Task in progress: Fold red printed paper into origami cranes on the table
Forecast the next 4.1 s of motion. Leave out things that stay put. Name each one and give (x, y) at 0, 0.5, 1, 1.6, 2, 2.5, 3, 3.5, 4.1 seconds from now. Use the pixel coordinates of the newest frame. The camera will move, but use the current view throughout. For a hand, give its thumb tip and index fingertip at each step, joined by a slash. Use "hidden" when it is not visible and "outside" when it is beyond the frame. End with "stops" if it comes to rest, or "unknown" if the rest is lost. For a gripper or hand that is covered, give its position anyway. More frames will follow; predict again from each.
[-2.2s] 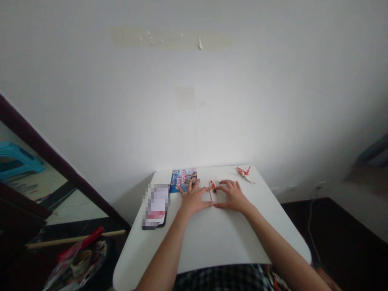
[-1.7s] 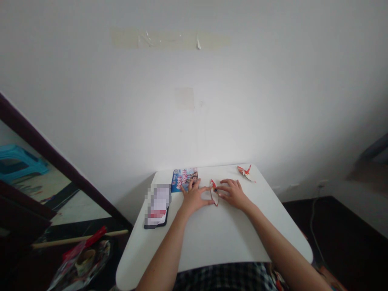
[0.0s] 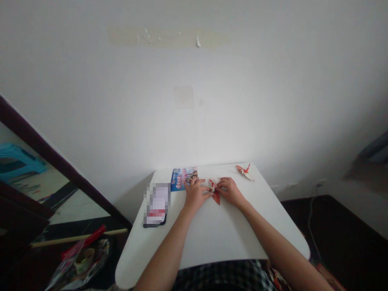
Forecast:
left hand: (211, 194)/(210, 192) (210, 191)/(210, 191) (210, 190)/(210, 190) (210, 190)/(210, 190) (211, 190)/(209, 189) (211, 189)/(210, 189) (211, 188)/(209, 185) (211, 188)/(210, 183) (211, 189)/(210, 187)

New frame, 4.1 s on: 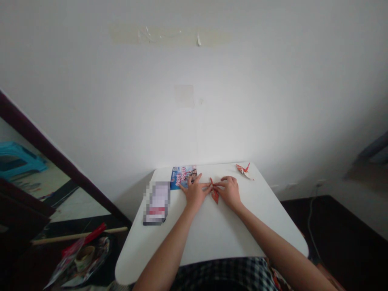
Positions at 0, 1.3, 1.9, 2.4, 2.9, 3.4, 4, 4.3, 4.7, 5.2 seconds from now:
red printed origami paper: (215, 191) (215, 191) (213, 188) (213, 188) (215, 181) (213, 184) (214, 189) stops
left hand: (210, 188)/(210, 186) (210, 187)/(207, 174) (209, 189)/(209, 185) (208, 189)/(208, 187) (206, 187)/(208, 179) (207, 186)/(208, 182) (210, 188)/(210, 185) stops

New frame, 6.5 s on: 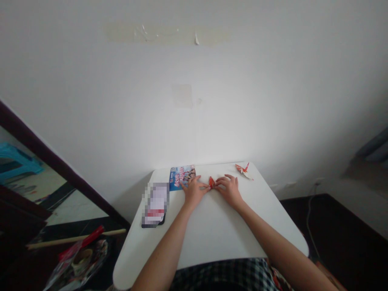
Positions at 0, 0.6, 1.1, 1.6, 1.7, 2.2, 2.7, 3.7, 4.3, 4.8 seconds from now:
left hand: (209, 189)/(208, 188) (209, 187)/(208, 186) (210, 187)/(209, 187) (209, 186)/(210, 187) (209, 186)/(210, 186) (210, 186)/(209, 179) (210, 187)/(210, 185) (209, 185)/(208, 181) (210, 186)/(210, 186) (210, 186)/(209, 181)

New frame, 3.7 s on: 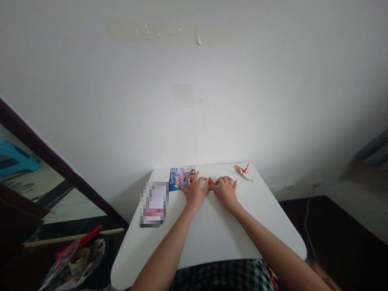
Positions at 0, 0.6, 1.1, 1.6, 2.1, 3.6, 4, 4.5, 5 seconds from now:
left hand: (208, 186)/(208, 182) (209, 187)/(209, 186) (209, 187)/(208, 181) (209, 187)/(208, 180) (208, 189)/(208, 183) (208, 185)/(209, 186) (211, 189)/(211, 190) stops

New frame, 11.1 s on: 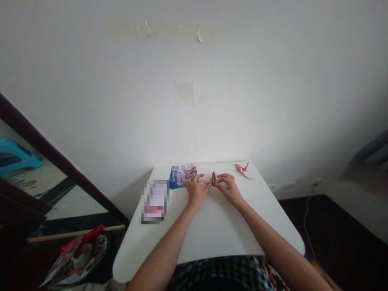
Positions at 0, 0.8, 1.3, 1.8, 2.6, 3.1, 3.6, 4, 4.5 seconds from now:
red printed origami paper: (214, 179) (213, 179) (214, 178) (212, 181) (212, 185) stops

